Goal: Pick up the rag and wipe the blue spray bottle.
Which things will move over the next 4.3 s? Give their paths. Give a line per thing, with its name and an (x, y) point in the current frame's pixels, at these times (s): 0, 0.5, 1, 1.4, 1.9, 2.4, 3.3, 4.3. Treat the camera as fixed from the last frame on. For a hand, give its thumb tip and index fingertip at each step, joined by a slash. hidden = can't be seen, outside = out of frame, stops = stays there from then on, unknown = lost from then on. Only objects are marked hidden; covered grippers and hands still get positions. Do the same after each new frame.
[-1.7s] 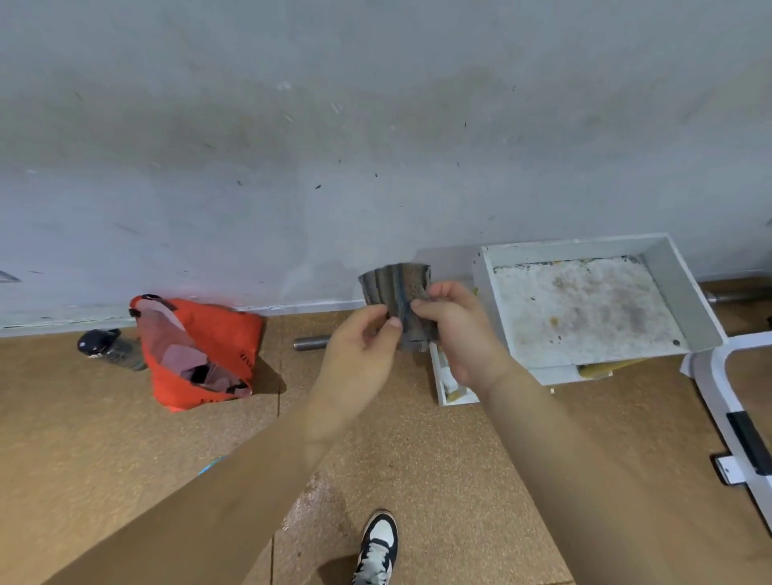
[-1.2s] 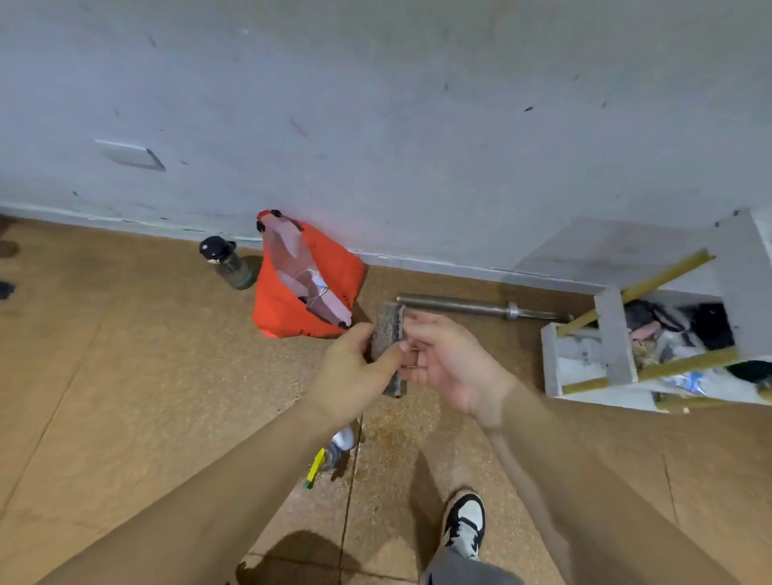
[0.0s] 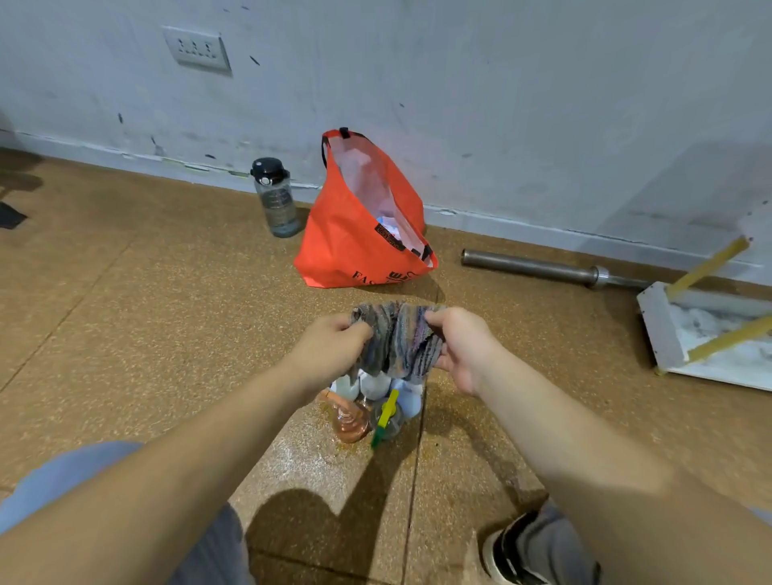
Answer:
gray striped rag: (398, 339) (369, 351) (362, 406) (353, 404) (380, 378) (429, 316) (414, 259) (433, 311)
pale blue spray bottle with white trigger: (410, 398) (410, 398) (410, 398) (406, 390) (433, 369) (493, 328) (459, 326) (453, 387)
left hand: (365, 331)/(356, 351) (351, 342)/(359, 337) (353, 386)/(353, 380) (351, 383)/(352, 381) (390, 357)/(384, 354) (450, 287)/(439, 286) (411, 249)/(432, 255) (444, 277)/(449, 271)
right hand: (421, 321)/(418, 319) (439, 352)/(435, 355) (422, 383)/(424, 373) (401, 389)/(413, 387) (449, 338)/(449, 348) (526, 239)/(502, 264) (471, 294)/(457, 283) (447, 280)/(433, 313)

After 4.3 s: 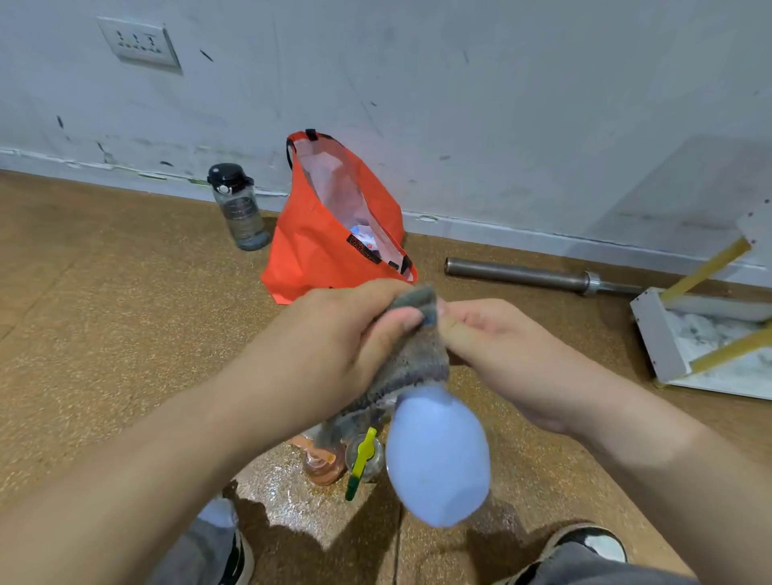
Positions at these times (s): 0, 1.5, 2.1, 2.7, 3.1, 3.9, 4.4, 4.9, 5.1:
gray striped rag: (404, 359) (408, 354) (375, 365) (421, 317) (371, 342) (428, 336) (444, 335) (451, 327) (441, 326)
pale blue spray bottle with white trigger: (437, 440) (439, 423) (459, 432) (450, 423) (474, 381) (426, 367) (433, 328) (437, 334) (427, 343)
left hand: (417, 316)/(424, 302) (402, 306)/(408, 338) (373, 284)/(369, 332) (413, 299)/(417, 291) (346, 253)/(351, 302) (442, 339)/(429, 298) (453, 353)/(435, 298) (445, 340)/(434, 308) (439, 328)/(438, 302)
right hand: (423, 313)/(407, 353) (422, 378)/(419, 382) (402, 355)/(425, 375) (411, 344)/(431, 362) (450, 299)/(453, 328) (437, 285)/(437, 296) (439, 289)/(435, 293) (463, 274)/(458, 271) (462, 273)/(459, 272)

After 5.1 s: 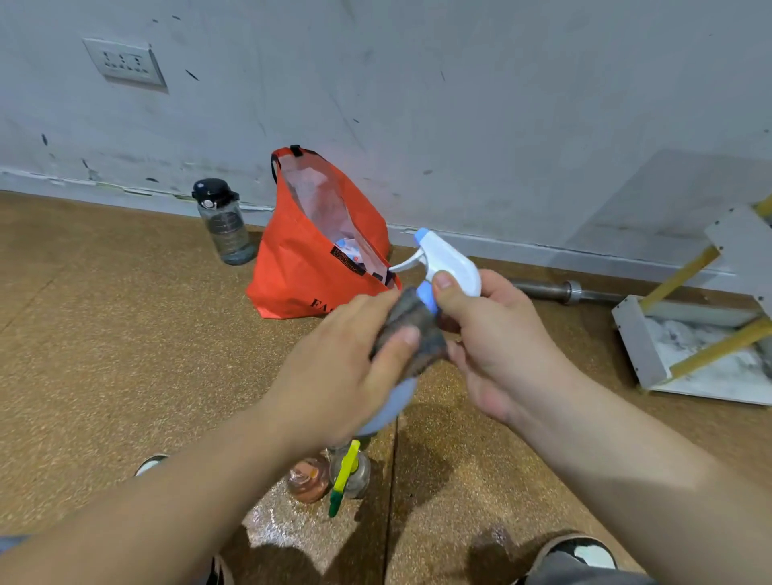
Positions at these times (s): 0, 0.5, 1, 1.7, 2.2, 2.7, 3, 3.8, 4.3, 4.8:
gray striped rag: (414, 330) (411, 339) (406, 336) (383, 320) (392, 335) (388, 331) (364, 319) (363, 349) (348, 336) (376, 347)
pale blue spray bottle with white trigger: (404, 350) (405, 341) (391, 366) (418, 326) (403, 340) (409, 341) (426, 313) (417, 321) (406, 314) (401, 346)
left hand: (410, 332)/(412, 307) (424, 368)/(411, 306) (409, 342)/(415, 329) (376, 304)/(391, 295) (427, 362)/(403, 314) (406, 334)/(394, 314) (392, 309)/(358, 301) (376, 300)/(389, 313) (324, 288)/(353, 311) (396, 297)/(394, 329)
right hand: (434, 278)/(431, 277) (422, 294)/(416, 292) (413, 295)/(408, 295) (470, 264)/(459, 264) (440, 274)/(431, 269) (451, 267)/(441, 264) (477, 267)/(460, 262) (471, 270)/(462, 266) (461, 262)/(458, 262) (434, 270)/(430, 268)

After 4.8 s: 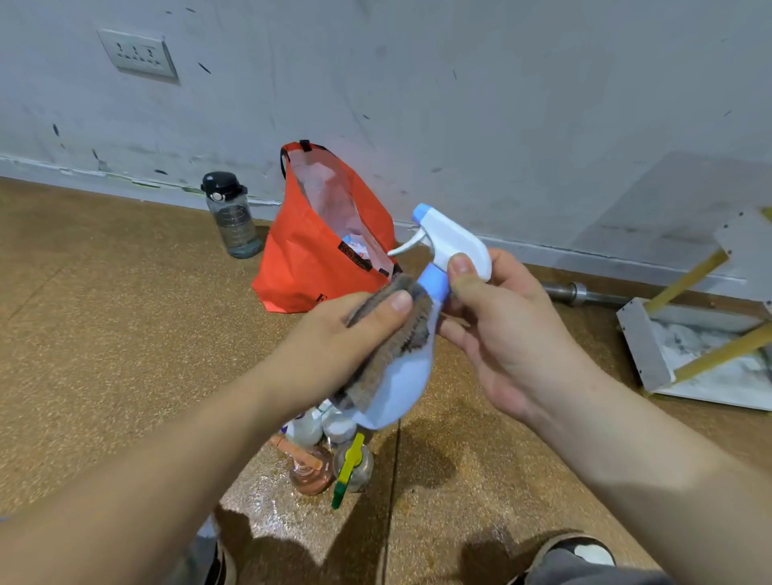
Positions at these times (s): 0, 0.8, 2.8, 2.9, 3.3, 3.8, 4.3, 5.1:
gray striped rag: (388, 338) (391, 327) hidden (370, 344) (404, 339) (362, 262) (392, 297) (363, 363)
pale blue spray bottle with white trigger: (413, 338) (412, 307) (399, 329) (407, 332) (417, 346) (380, 412) (390, 426) (406, 369)
left hand: (411, 288)/(406, 321) (394, 368)/(366, 295) unknown
right hand: (448, 263)/(444, 261) (484, 238)/(441, 303) (414, 313)/(422, 292) (423, 300)/(423, 287) (417, 304)/(408, 304) (381, 352)/(368, 338) (397, 368)/(381, 364) (422, 306)/(414, 299)

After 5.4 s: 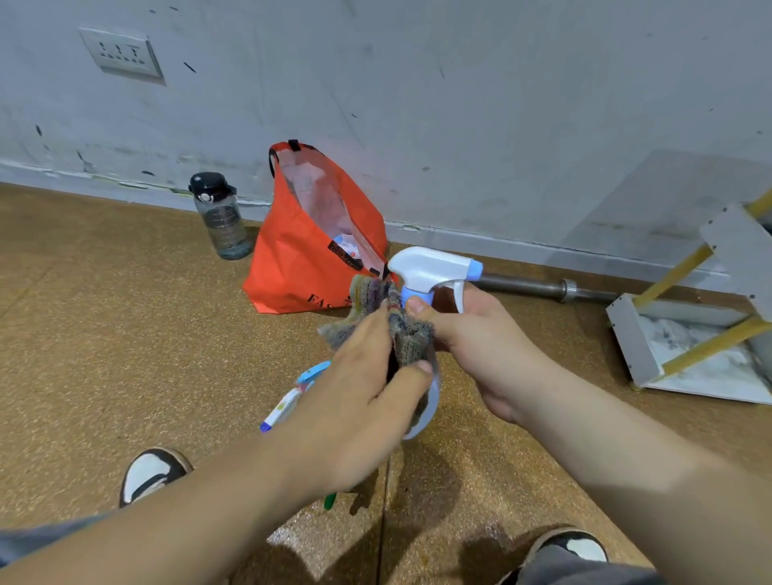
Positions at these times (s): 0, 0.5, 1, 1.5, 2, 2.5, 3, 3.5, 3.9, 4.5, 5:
gray striped rag: (398, 326) (375, 362) (375, 385) (358, 407) (409, 337) (379, 340) (404, 358) (356, 368) (361, 354) (377, 333) (393, 323)
pale blue spray bottle with white trigger: (417, 356) (405, 386) (418, 346) (401, 343) (426, 380) (393, 414) (425, 321) (398, 329) (399, 331) (399, 369) (418, 378)
left hand: (422, 361)/(432, 344) (412, 333)/(424, 358) (395, 336)/(400, 347) (371, 316)/(405, 355) (439, 358)/(432, 332) (398, 316)/(408, 340) (416, 357)/(410, 348) (352, 310)/(368, 337) (344, 317)/(362, 340) (374, 312)/(398, 312) (400, 322)/(418, 337)
right hand: (410, 304)/(396, 296) (411, 299)/(397, 296) (442, 280)/(434, 280) (451, 287)/(419, 283) (403, 306)/(416, 318) (405, 311)/(403, 333) (413, 285)/(428, 323) (432, 305)/(432, 298) (423, 307)/(423, 299) (393, 341)/(399, 335) (416, 318)/(399, 324)

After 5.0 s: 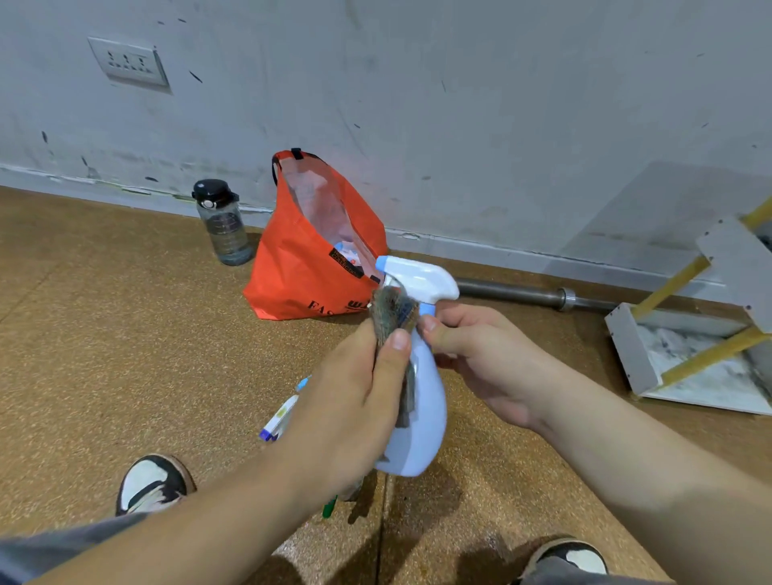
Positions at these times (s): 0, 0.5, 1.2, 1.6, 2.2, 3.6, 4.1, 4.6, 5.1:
gray striped rag: (396, 332) (356, 316) (365, 395) (360, 403) (365, 367) (385, 330) (440, 352) (389, 352) (455, 403)
pale blue spray bottle with white trigger: (419, 386) (410, 399) (438, 359) (412, 367) (406, 370) (422, 386) (457, 297) (470, 375) (505, 377)
left hand: (403, 331)/(420, 346) (352, 266)/(352, 321) (360, 315)/(384, 348) (367, 333)/(396, 361) (374, 320)/(402, 356) (412, 344)/(414, 349) (454, 422)/(448, 367) (382, 319)/(399, 339) (448, 384)/(467, 394)
right hand: (418, 327)/(401, 333) (416, 331)/(412, 349) (453, 291)/(441, 303) (449, 292)/(427, 299) (434, 291)/(413, 300) (429, 296)/(443, 309) (437, 292)/(442, 306) (507, 309)/(512, 345) (531, 329)/(553, 367)

